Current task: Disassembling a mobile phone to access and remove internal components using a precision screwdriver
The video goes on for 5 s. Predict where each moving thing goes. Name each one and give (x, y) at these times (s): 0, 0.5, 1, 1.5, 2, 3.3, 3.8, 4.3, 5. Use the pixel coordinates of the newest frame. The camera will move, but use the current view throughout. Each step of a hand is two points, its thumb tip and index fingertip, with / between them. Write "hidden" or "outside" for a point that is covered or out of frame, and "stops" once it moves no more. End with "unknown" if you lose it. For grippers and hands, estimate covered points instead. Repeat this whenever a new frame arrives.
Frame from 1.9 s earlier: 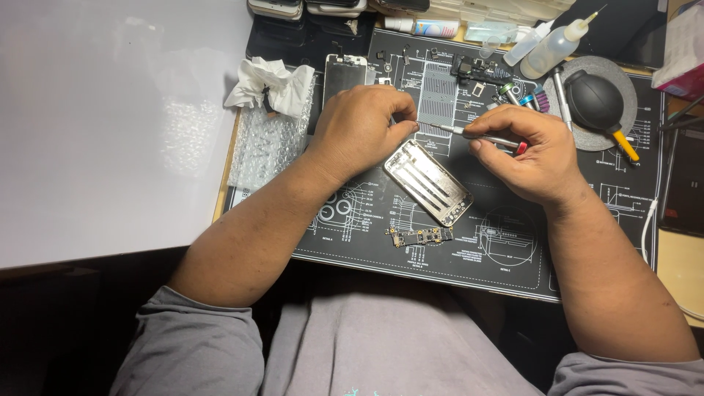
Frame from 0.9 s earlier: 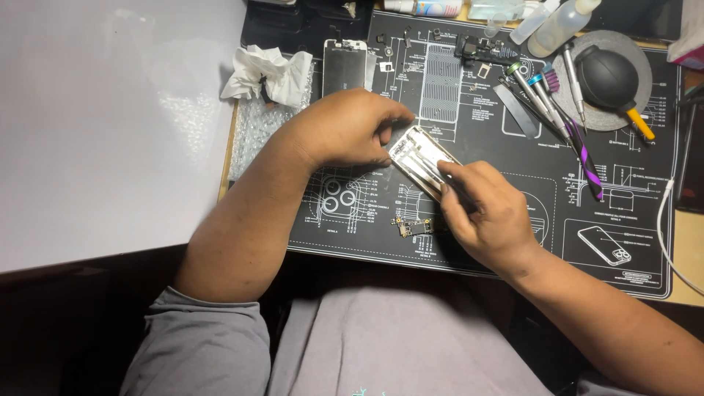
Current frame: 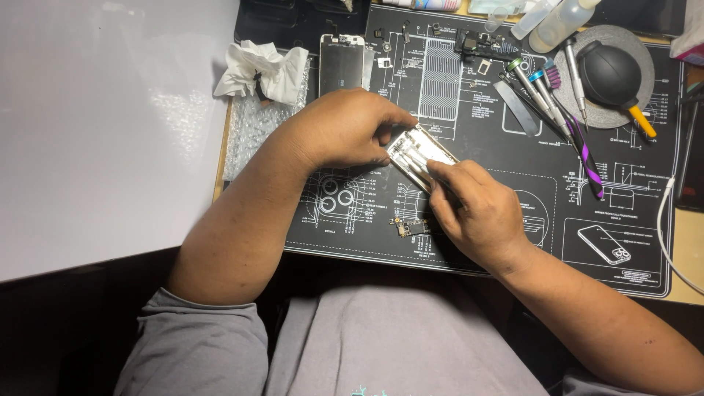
red-capped precision screwdriver: (438, 180) (438, 180) (418, 175) hidden hidden (516, 123) (508, 147) (501, 149) (502, 152)
left hand: (385, 164)/(410, 123) (382, 163)/(407, 123) (382, 162)/(405, 123) (383, 162)/(407, 125) (382, 164)/(408, 126) (403, 56)/(367, 78) (361, 11)/(347, 41) (382, 32)/(368, 46) (417, 189)/(429, 144)
right hand: (439, 182)/(431, 170) (426, 181)/(430, 170) (426, 180)/(424, 176) (422, 171)/(431, 175) (417, 175)/(428, 177) (513, 125)/(514, 119) (502, 155)/(509, 147) (497, 158)/(501, 145) (492, 158)/(498, 152)

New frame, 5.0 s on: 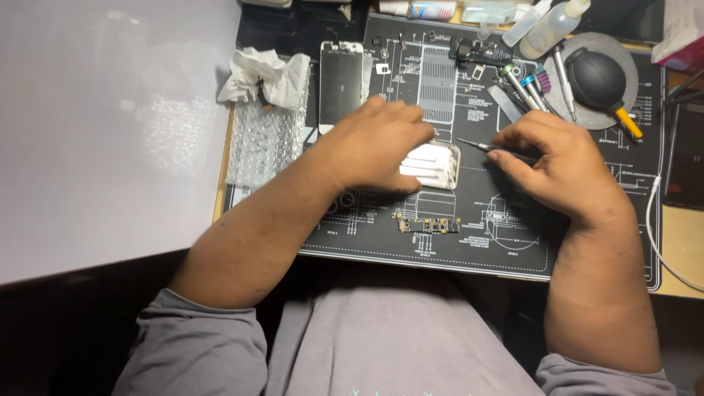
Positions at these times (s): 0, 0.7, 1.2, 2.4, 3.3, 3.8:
silver phone rear housing: (418, 165) (407, 154) (428, 173) (423, 188) (434, 201) (434, 203)
phone logic board: (429, 224) (435, 231) (529, 125) hidden (525, 128) (525, 128)
black flex cable assembly: (471, 52) (471, 52) (471, 52) (494, 65) (448, 175) (455, 168)
left hand: (418, 189)/(429, 145) (408, 181)/(408, 133) (429, 199)/(429, 155) (423, 171)/(427, 137) (424, 151)/(428, 140) (432, 181)/(438, 161)
right hand: (491, 157)/(496, 151) (461, 231)/(464, 222) (542, 143)/(552, 150) (501, 82)/(502, 79) (446, 182)/(454, 170) (468, 182)/(469, 170)

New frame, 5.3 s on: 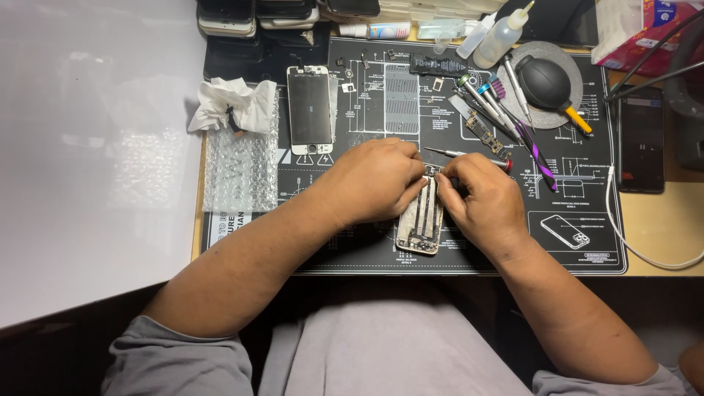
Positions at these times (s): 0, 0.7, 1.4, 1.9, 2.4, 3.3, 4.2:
left hand: (422, 183)/(411, 181) (419, 176)/(416, 167) (418, 172)/(425, 158) (418, 174)/(420, 160) (417, 174)/(414, 169) (410, 178)/(414, 171) (400, 199)/(408, 195)
right hand: (438, 175)/(445, 178) (447, 186)/(441, 176) (446, 190)/(440, 177) (442, 190)/(436, 176) (442, 189)/(436, 176) (443, 188)/(431, 173) (441, 195)/(428, 171)

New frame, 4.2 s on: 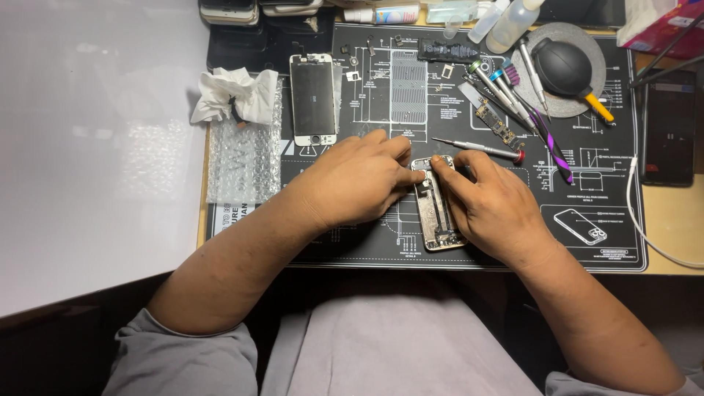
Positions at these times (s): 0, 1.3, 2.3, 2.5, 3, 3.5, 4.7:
right hand: (448, 188)/(434, 163) (454, 180)/(441, 173) (461, 176)/(441, 169) (461, 177)/(446, 161) (459, 174)/(441, 162) (451, 169)/(439, 165) (454, 176)/(439, 167)

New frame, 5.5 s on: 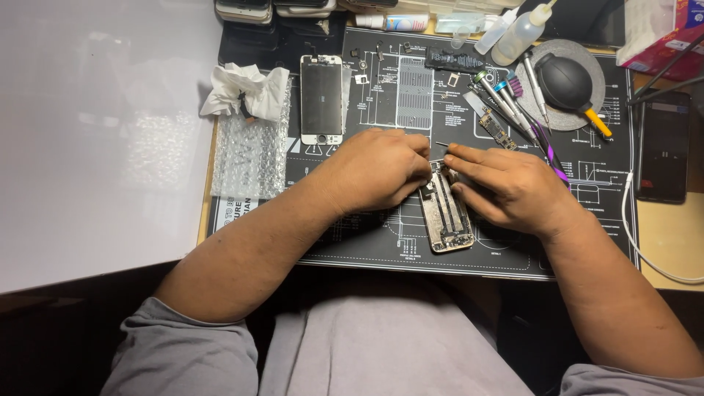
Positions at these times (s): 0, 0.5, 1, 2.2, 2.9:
left hand: (423, 182)/(419, 178) (423, 183)/(419, 180) (424, 183)/(421, 181) (422, 188)/(419, 184) (413, 178)/(438, 160)
right hand: (459, 183)/(444, 164) (457, 182)/(446, 172) (454, 180)/(446, 169) (495, 153)/(478, 138) (544, 110)/(536, 106)

